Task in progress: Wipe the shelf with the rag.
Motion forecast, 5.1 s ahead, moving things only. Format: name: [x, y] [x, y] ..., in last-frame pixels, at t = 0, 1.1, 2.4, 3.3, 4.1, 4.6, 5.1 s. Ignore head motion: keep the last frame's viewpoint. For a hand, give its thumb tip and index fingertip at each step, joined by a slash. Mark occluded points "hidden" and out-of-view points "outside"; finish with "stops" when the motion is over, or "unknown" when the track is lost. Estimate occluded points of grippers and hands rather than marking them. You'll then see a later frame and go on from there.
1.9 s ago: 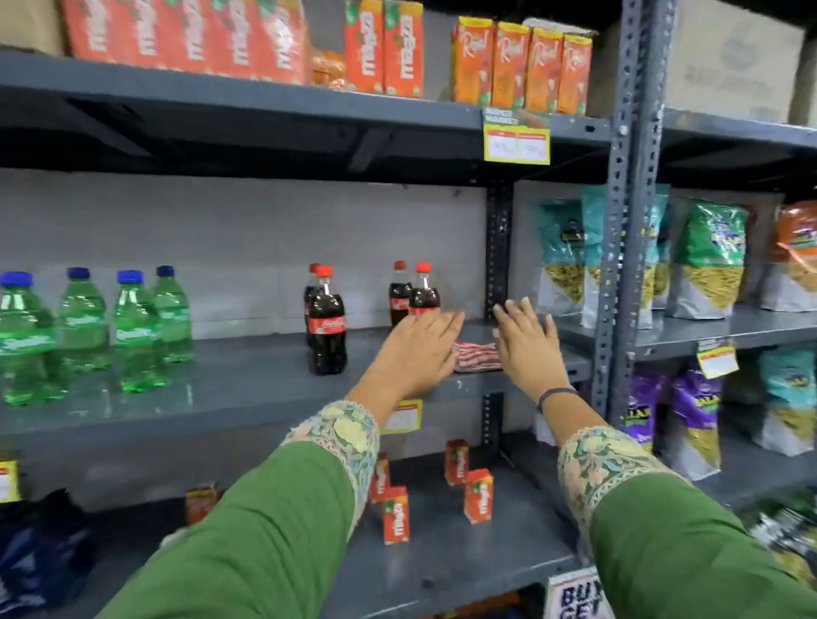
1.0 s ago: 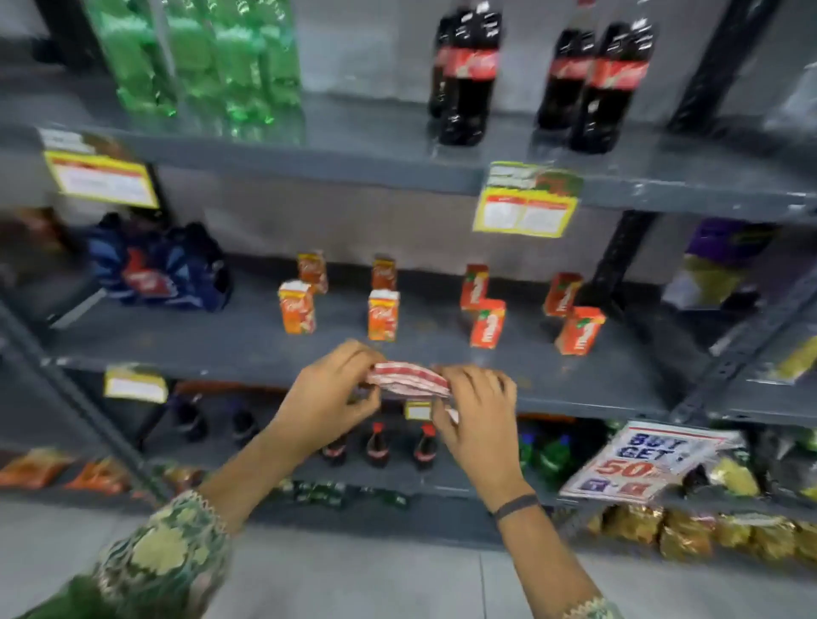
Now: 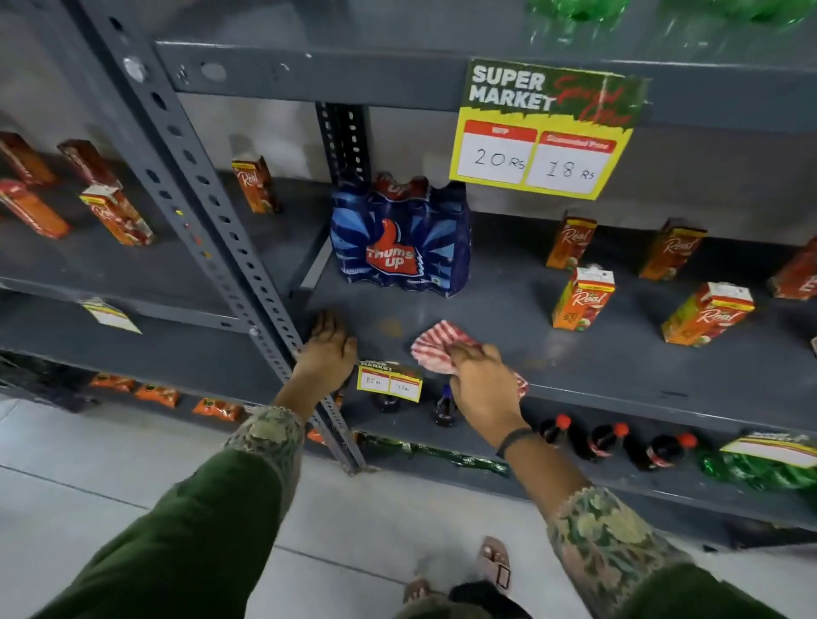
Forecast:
red and white checked rag: [457, 354] [500, 348] [674, 402] [778, 405] outside outside outside
left hand: [346, 340]/[338, 323] [347, 331]/[338, 317] [489, 358]/[465, 325] [563, 375]/[537, 339] [778, 408]/[734, 364] [741, 399]/[700, 368] [747, 406]/[707, 368]
right hand: [462, 373]/[453, 343] [506, 366]/[498, 341] [703, 419]/[672, 380] outside/[791, 388] outside outside outside

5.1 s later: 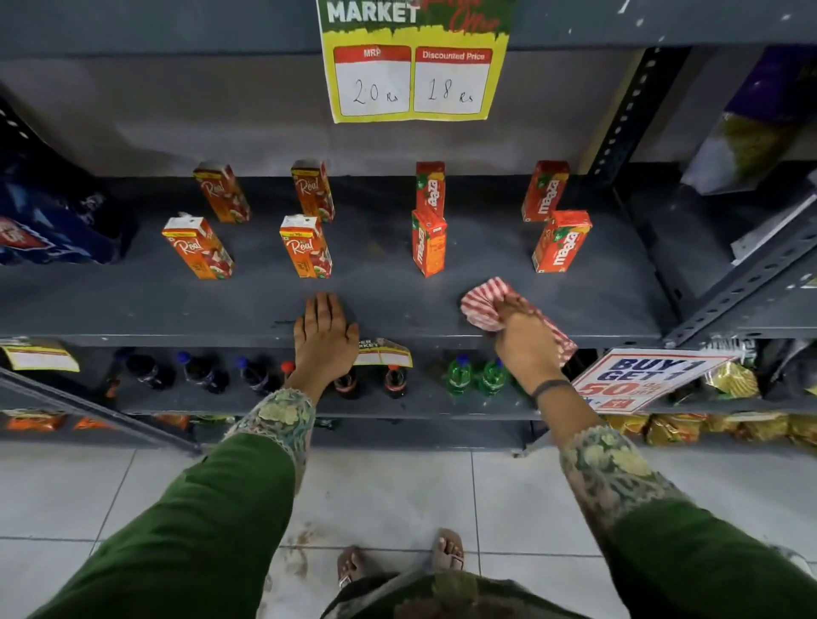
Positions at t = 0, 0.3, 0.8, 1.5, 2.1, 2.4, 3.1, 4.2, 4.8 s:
red and white checked rag: [508, 314] [457, 338] [545, 325] [564, 308] [602, 314] [649, 202] [614, 268] [582, 299] [614, 316]
left hand: [350, 322]/[328, 294] [350, 322]/[328, 293] [440, 265]/[401, 226] [458, 266]/[417, 253] [438, 300]/[402, 274] [436, 301]/[402, 275] [436, 302]/[403, 275] [472, 314]/[471, 316] [558, 256]/[549, 235]
right hand: [513, 330]/[500, 293] [474, 350]/[442, 316] [566, 344]/[544, 307] [576, 324]/[554, 290] [611, 334]/[591, 302] [647, 217]/[654, 188] [591, 269]/[575, 248] [607, 328]/[593, 301] [621, 344]/[620, 292]

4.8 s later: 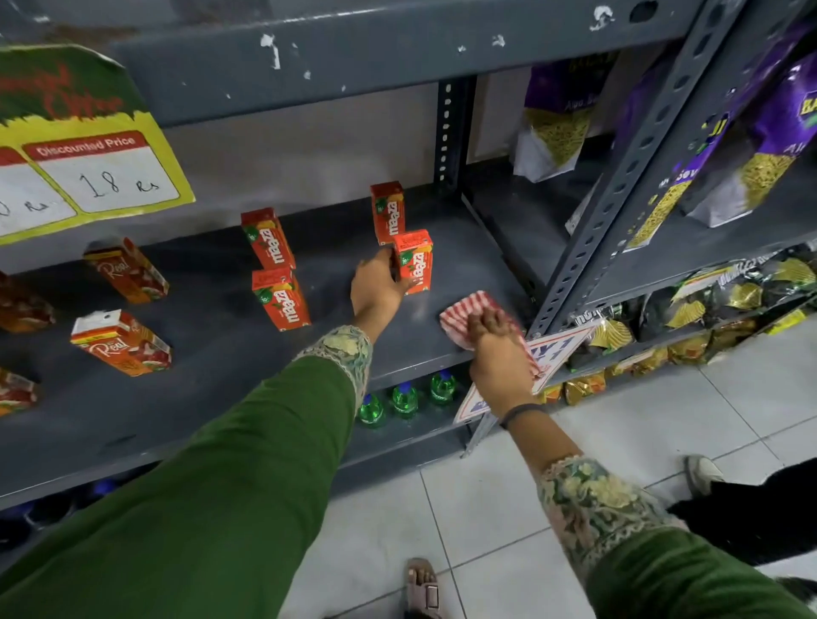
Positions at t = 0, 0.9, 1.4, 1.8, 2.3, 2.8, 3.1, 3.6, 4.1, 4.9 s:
red and white checked rag: [479, 324] [357, 320] [361, 304] [407, 315] [263, 407] [209, 389] [195, 279] [225, 343] [225, 386] [267, 378]
left hand: [414, 277]/[401, 258] [233, 395]/[186, 379] [234, 394]/[190, 376] [232, 394]/[188, 376] [133, 436]/[92, 409] [85, 436]/[50, 406] [90, 437]/[59, 404] [88, 435]/[57, 402] [89, 435]/[59, 403] outside
right hand: [491, 351]/[478, 299] [376, 329]/[364, 307] [348, 314]/[333, 280] [417, 343]/[405, 305] [253, 422]/[238, 374] [213, 393]/[211, 375] [184, 286]/[183, 261] [214, 361]/[192, 326] [252, 405]/[221, 361] [263, 408]/[276, 380]

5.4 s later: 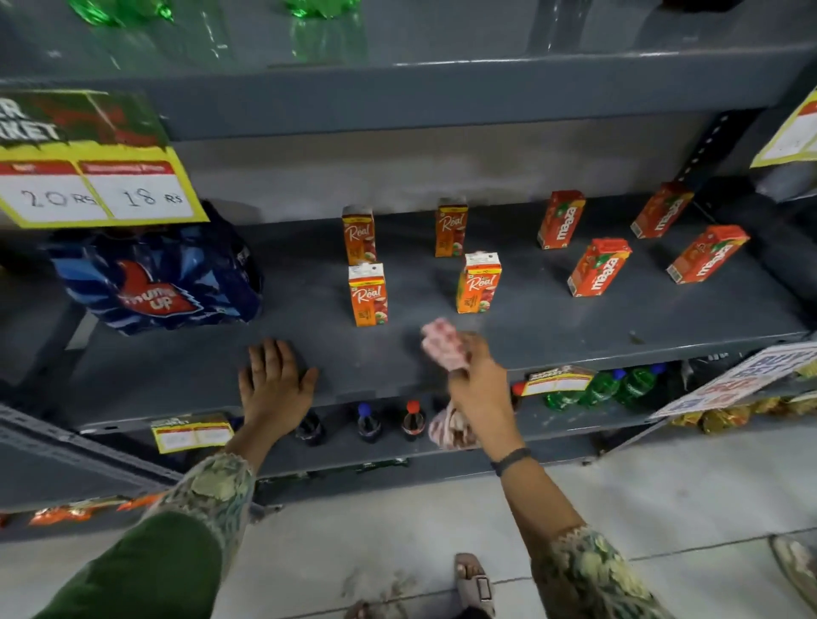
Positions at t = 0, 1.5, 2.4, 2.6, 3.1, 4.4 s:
red and white checked rag: [447, 357] [457, 360] [583, 336] [569, 341] [397, 378] [265, 366]
left hand: [310, 365]/[277, 337] [388, 363]/[392, 346] [481, 295]/[461, 264] [443, 308]/[436, 288] [205, 386]/[186, 365] [185, 383]/[162, 360]
right hand: [458, 367]/[455, 332] [480, 371]/[457, 350] [607, 356]/[587, 334] [575, 365]/[568, 345] [386, 392]/[386, 342] [253, 381]/[236, 343]

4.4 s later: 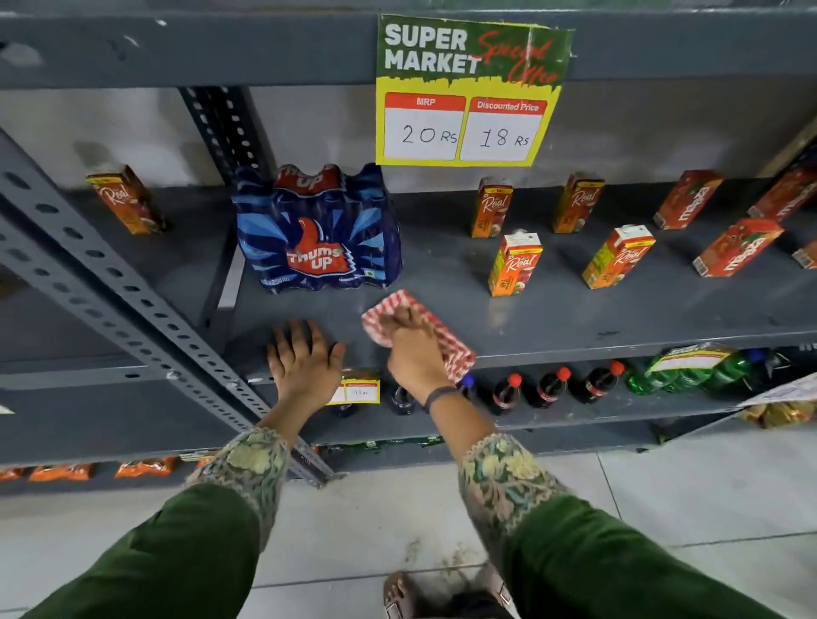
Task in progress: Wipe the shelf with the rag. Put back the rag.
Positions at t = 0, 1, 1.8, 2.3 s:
red and white checked rag: [415, 329] [385, 307] [431, 377] [774, 381]
left hand: [337, 342]/[308, 320] [292, 342]/[273, 336] [371, 380]/[375, 364] [734, 400]/[695, 348]
right hand: [407, 343]/[384, 306] [405, 340]/[386, 294] [440, 374]/[433, 346] outside

